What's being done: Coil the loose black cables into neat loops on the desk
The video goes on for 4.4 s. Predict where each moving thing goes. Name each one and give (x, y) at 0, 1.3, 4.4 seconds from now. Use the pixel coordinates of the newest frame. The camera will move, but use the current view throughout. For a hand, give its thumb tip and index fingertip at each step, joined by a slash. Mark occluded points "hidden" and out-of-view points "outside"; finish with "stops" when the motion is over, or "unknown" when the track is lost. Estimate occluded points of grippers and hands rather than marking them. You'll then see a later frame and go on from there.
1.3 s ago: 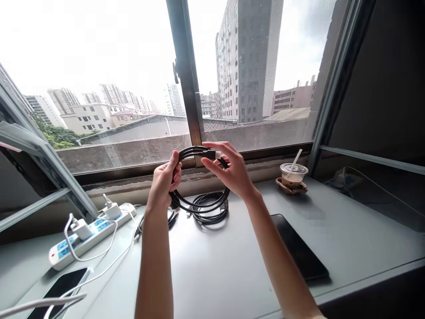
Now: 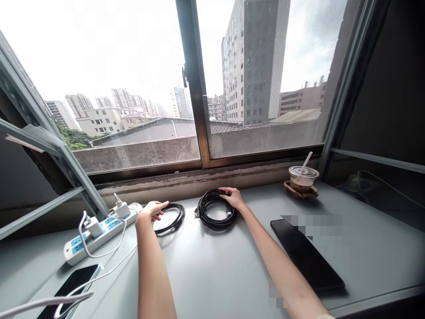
black coiled HDMI cable: (217, 207) (216, 208) (211, 214)
black HDMI cable: (166, 219) (161, 219) (144, 198)
right hand: (220, 192)/(220, 190) (218, 189)/(218, 186) (163, 211)/(162, 199)

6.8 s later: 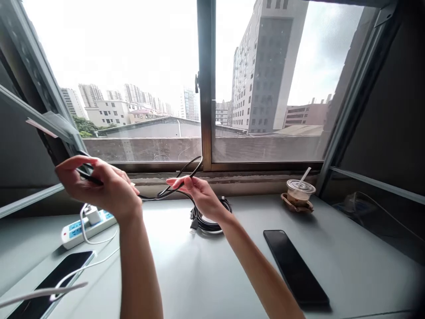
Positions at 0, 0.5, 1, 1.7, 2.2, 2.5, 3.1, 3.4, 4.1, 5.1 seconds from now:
black HDMI cable: (147, 193) (185, 175) (214, 175) (235, 191) (207, 182) (211, 184) (216, 188) (210, 192) (216, 196) (223, 182)
right hand: (184, 177)/(177, 189) (298, 149)/(266, 145) unknown

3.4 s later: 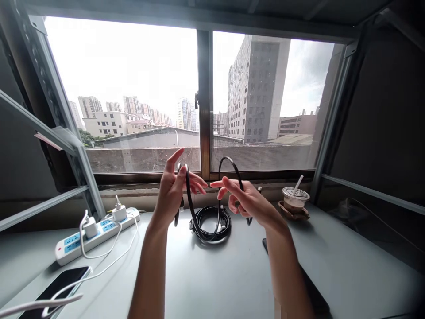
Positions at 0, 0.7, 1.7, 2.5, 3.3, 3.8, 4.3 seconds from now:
black HDMI cable: (212, 199) (218, 203) (223, 190) (213, 191) (219, 177) (225, 175) (216, 158)
left hand: (191, 166)/(186, 149) (197, 168)/(203, 159) (211, 177)/(205, 183) (221, 186)/(209, 158) (201, 167)/(200, 188) (217, 180)/(211, 187) (203, 170)/(208, 180)
right hand: (220, 179)/(210, 192) (236, 171)/(232, 183) (240, 167)/(235, 163) (225, 179)/(217, 169) (239, 172)/(238, 151) (237, 163)/(224, 161) (241, 163)/(229, 159)

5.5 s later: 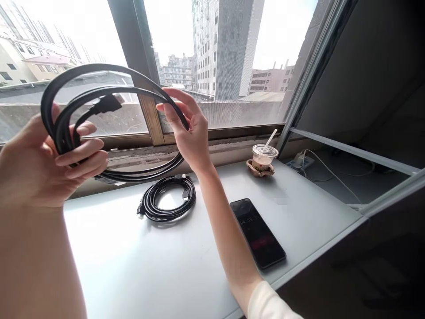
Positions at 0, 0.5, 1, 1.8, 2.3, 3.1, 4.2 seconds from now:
black HDMI cable: (113, 122) (123, 137) (141, 148) (138, 156) (138, 156) (168, 173) (174, 191)
right hand: (162, 106)/(161, 94) (156, 111)/(151, 101) (154, 113)/(144, 100) (141, 125)/(137, 117) (132, 125)/(128, 119) (168, 157)/(170, 154) (191, 175)/(194, 174)

